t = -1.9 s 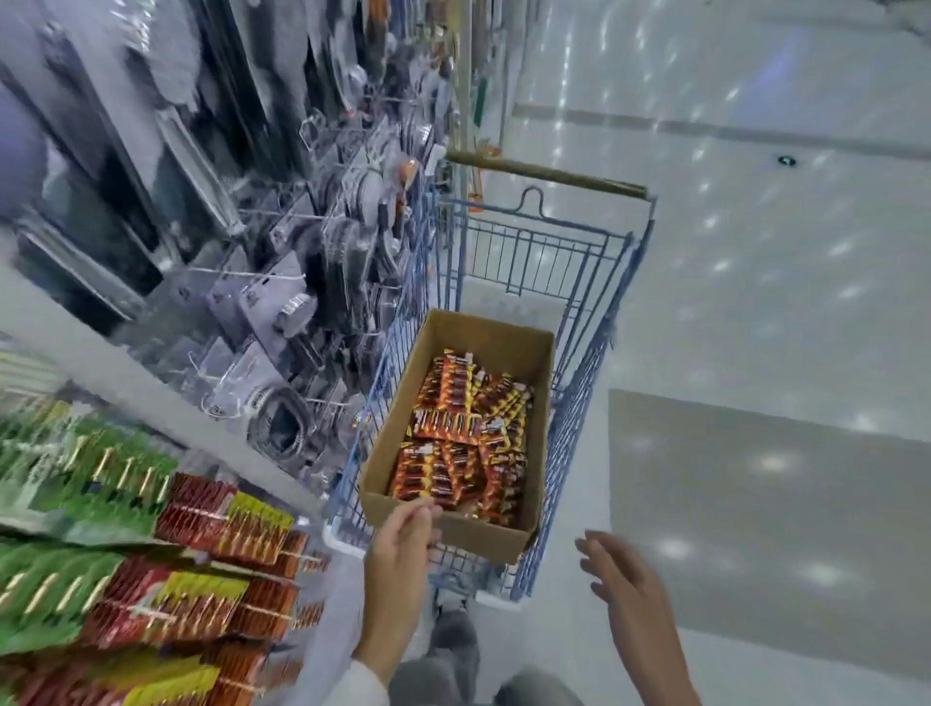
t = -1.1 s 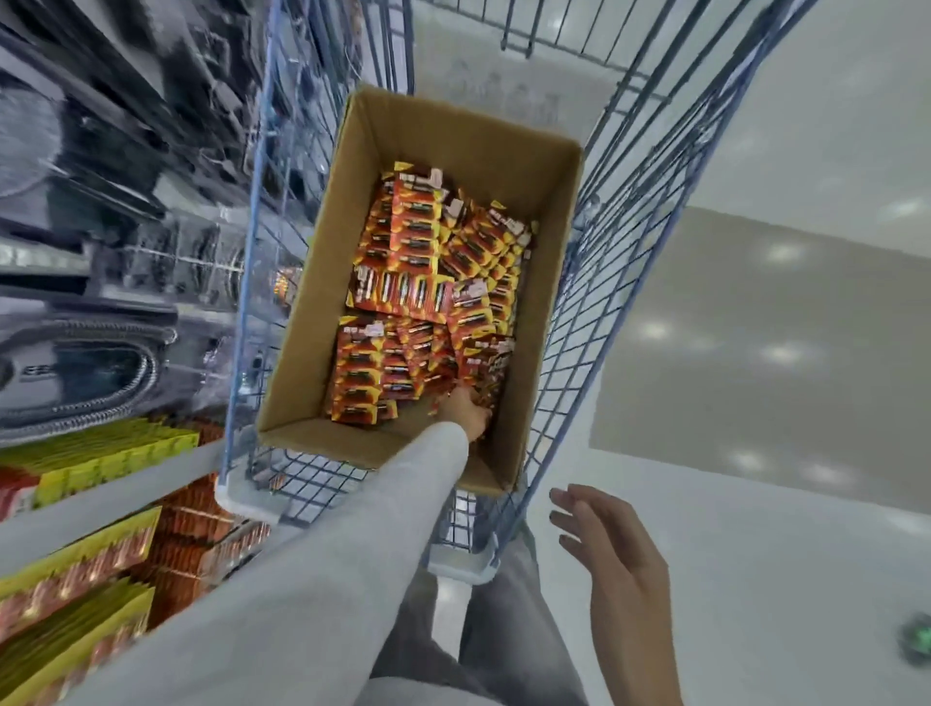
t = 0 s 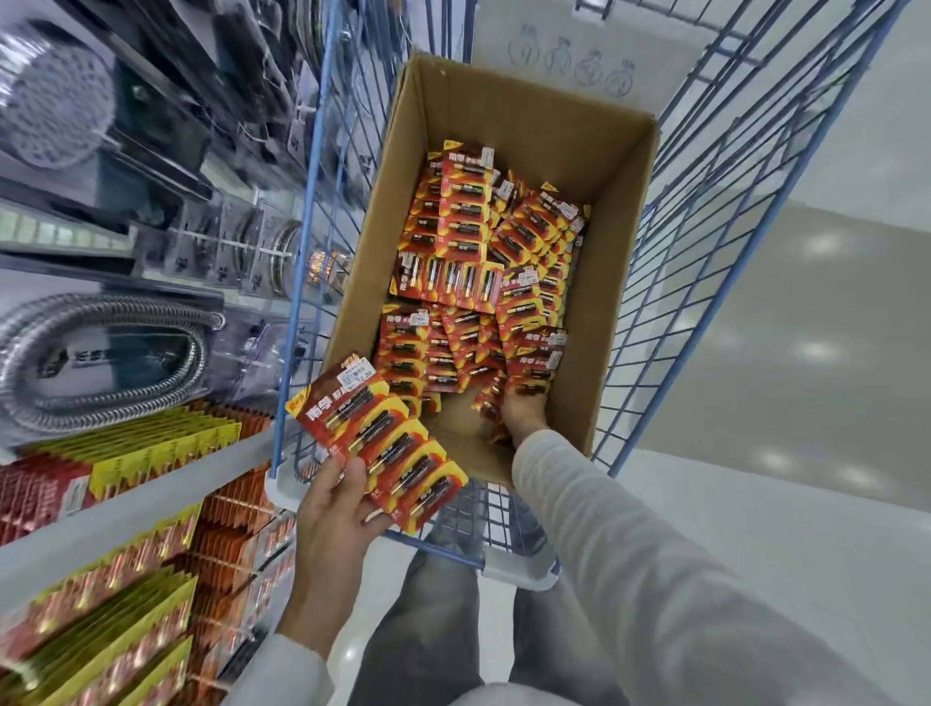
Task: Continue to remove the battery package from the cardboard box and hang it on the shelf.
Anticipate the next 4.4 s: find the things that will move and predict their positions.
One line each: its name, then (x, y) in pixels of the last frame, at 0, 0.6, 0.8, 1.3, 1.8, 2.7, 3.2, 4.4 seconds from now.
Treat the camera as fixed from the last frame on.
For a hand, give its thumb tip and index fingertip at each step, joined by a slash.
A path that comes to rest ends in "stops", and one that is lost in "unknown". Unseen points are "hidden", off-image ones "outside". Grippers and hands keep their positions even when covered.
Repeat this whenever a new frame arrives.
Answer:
red and yellow battery pack: (378, 443) (388, 463) (385, 472) (328, 511) outside hidden hidden hidden
red and yellow battery pack: (524, 381) (517, 381) (513, 381) (512, 403) outside hidden hidden hidden
left hand: (355, 457)/(360, 438) (369, 476)/(376, 464) (361, 478)/(369, 463) (279, 529)/(293, 499) outside unknown
right hand: (508, 373)/(529, 391) (501, 389)/(542, 391) (509, 391)/(541, 388) (531, 396)/(516, 383) outside unknown

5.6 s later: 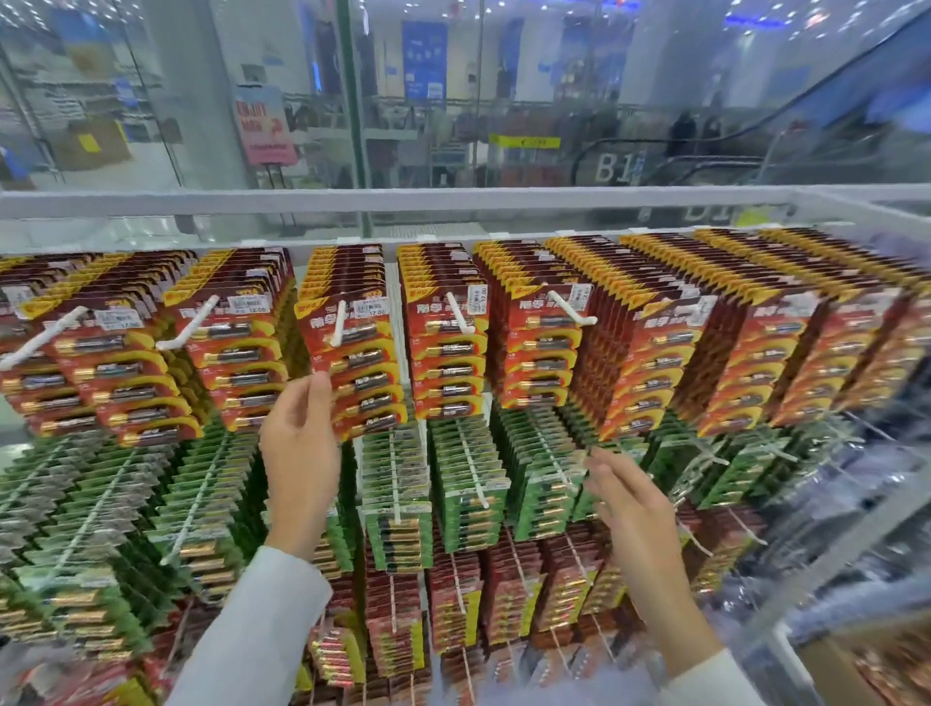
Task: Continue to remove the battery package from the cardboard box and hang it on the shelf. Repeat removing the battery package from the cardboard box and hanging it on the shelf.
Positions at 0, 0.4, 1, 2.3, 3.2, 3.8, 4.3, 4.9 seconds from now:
right hand: (599, 464)/(585, 450) (726, 653)/(714, 652) outside outside outside outside outside outside

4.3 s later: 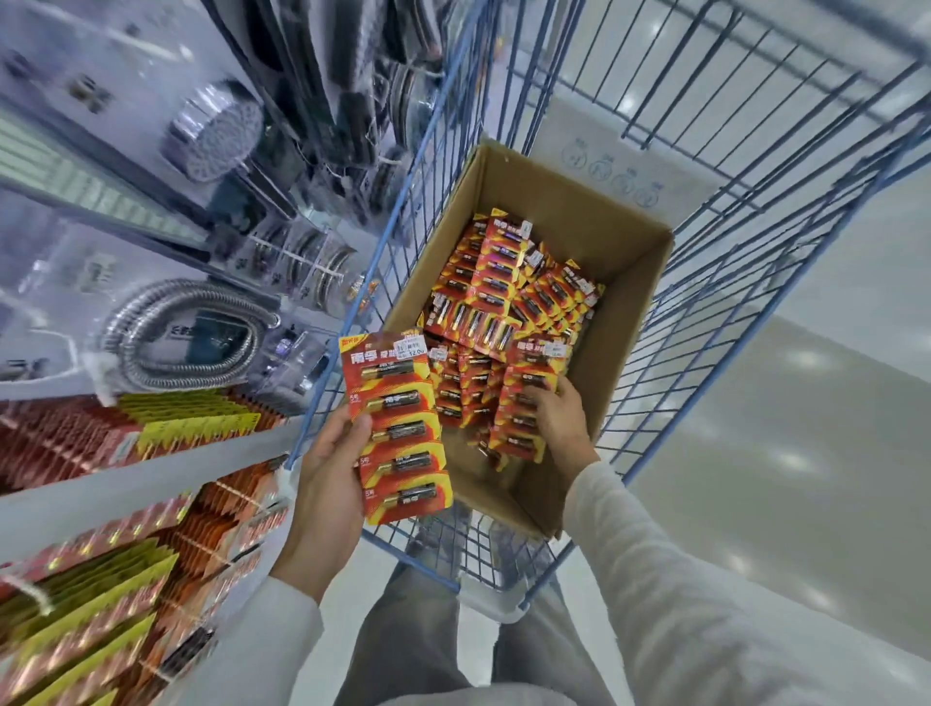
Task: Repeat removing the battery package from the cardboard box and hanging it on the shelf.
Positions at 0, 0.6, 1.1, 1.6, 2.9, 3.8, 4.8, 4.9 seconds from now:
red and yellow battery pack: (396, 426) outside hidden hidden hidden hidden hidden hidden
red and yellow battery pack: (527, 399) (566, 690) hidden hidden hidden hidden hidden hidden
left hand: (365, 415)/(377, 399) outside unknown
right hand: (532, 388)/(531, 374) (596, 669)/(551, 675) unknown

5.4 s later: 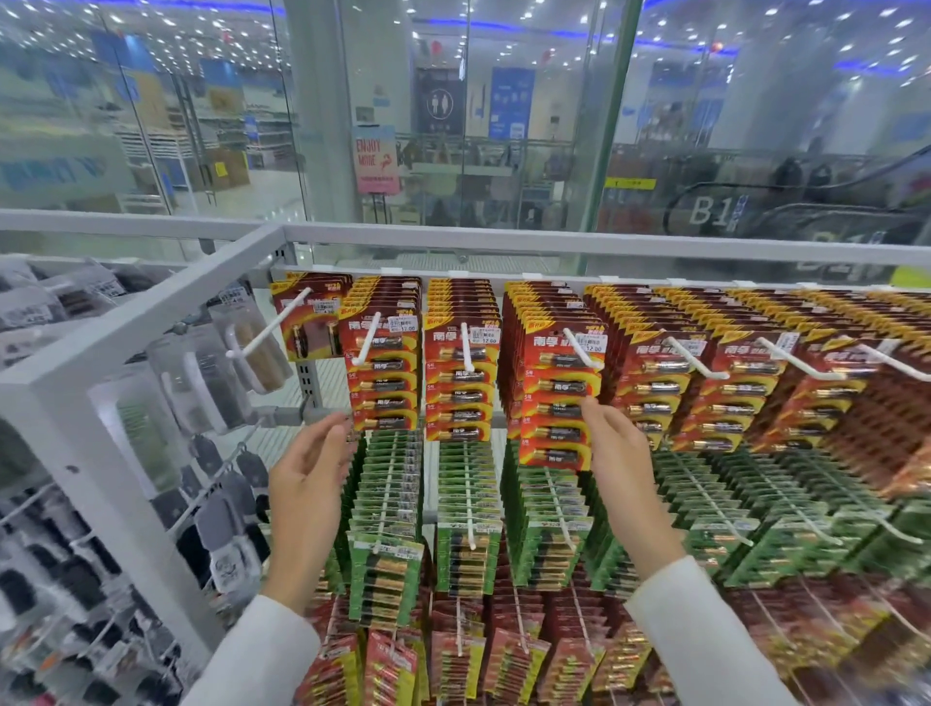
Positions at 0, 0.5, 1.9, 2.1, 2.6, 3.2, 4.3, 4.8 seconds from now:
left hand: (339, 435)/(348, 420) (520, 592)/(534, 585) outside outside outside outside outside outside
right hand: (588, 402)/(568, 411) (740, 624)/(715, 625) outside outside outside outside outside outside

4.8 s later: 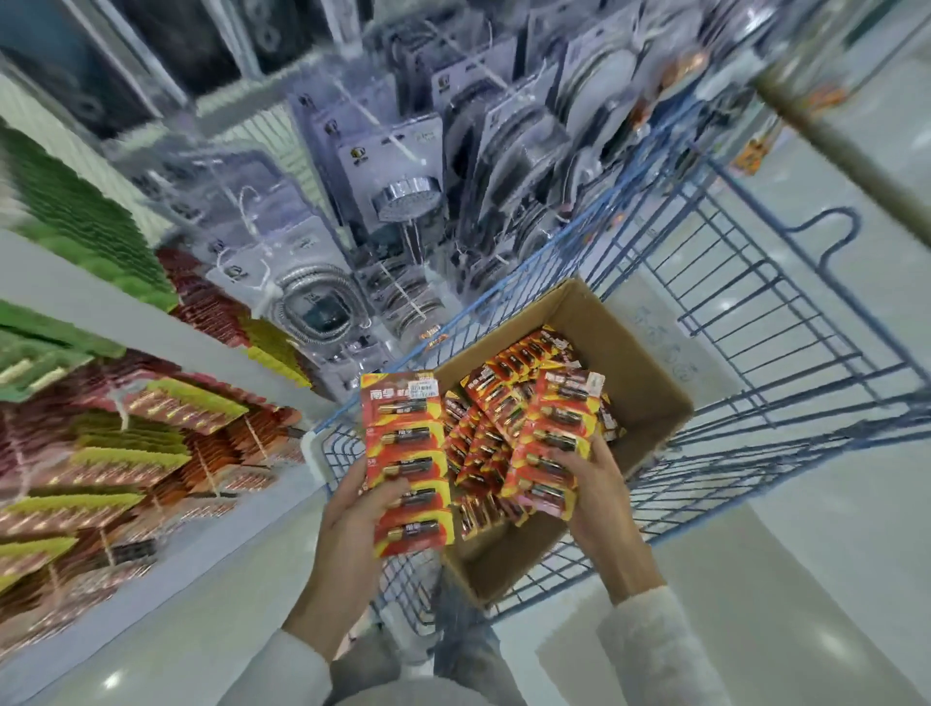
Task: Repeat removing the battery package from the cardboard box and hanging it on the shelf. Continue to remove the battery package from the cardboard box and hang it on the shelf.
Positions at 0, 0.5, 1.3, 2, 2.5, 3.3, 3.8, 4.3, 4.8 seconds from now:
red and yellow battery pack: (406, 463) outside hidden hidden hidden hidden hidden hidden hidden
red and yellow battery pack: (553, 443) (163, 594) outside hidden hidden hidden hidden hidden hidden
left hand: (398, 484)/(393, 451) outside unknown
right hand: (543, 455)/(555, 422) (130, 676)/(126, 589) unknown

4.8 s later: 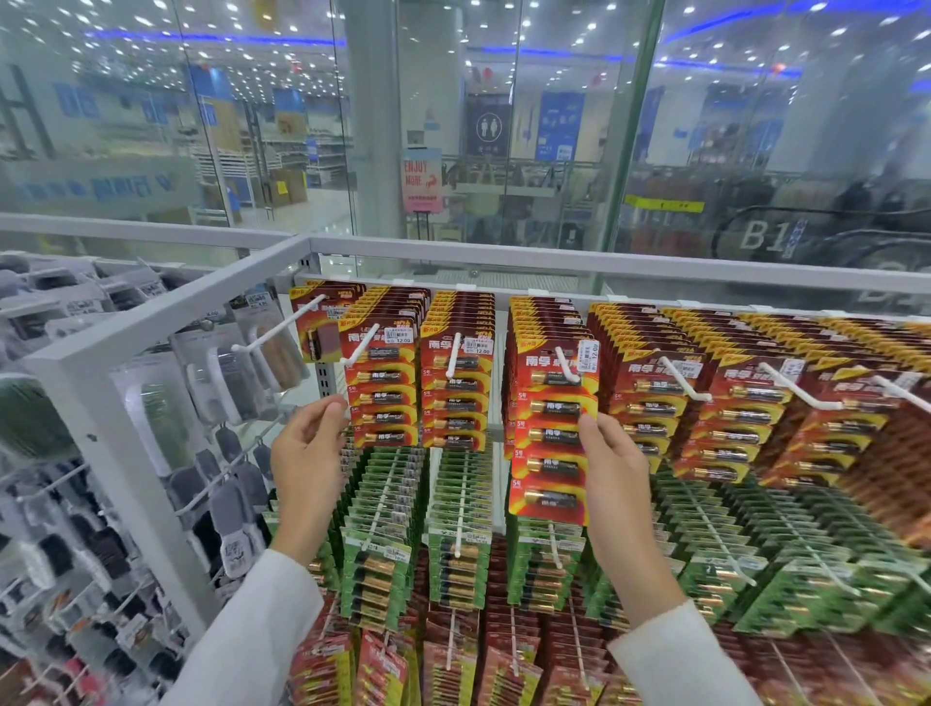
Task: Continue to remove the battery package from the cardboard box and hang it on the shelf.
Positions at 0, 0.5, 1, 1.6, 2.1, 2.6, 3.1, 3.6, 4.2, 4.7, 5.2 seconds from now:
red and yellow battery pack: (553, 432) (546, 409) (546, 409) hidden hidden hidden hidden hidden hidden hidden hidden
left hand: (335, 407)/(342, 395) (414, 517)/(430, 508) (641, 704)/outside outside outside outside outside outside outside outside outside
right hand: (587, 415)/(558, 418) (616, 507)/(603, 500) outside outside outside outside outside outside outside outside outside

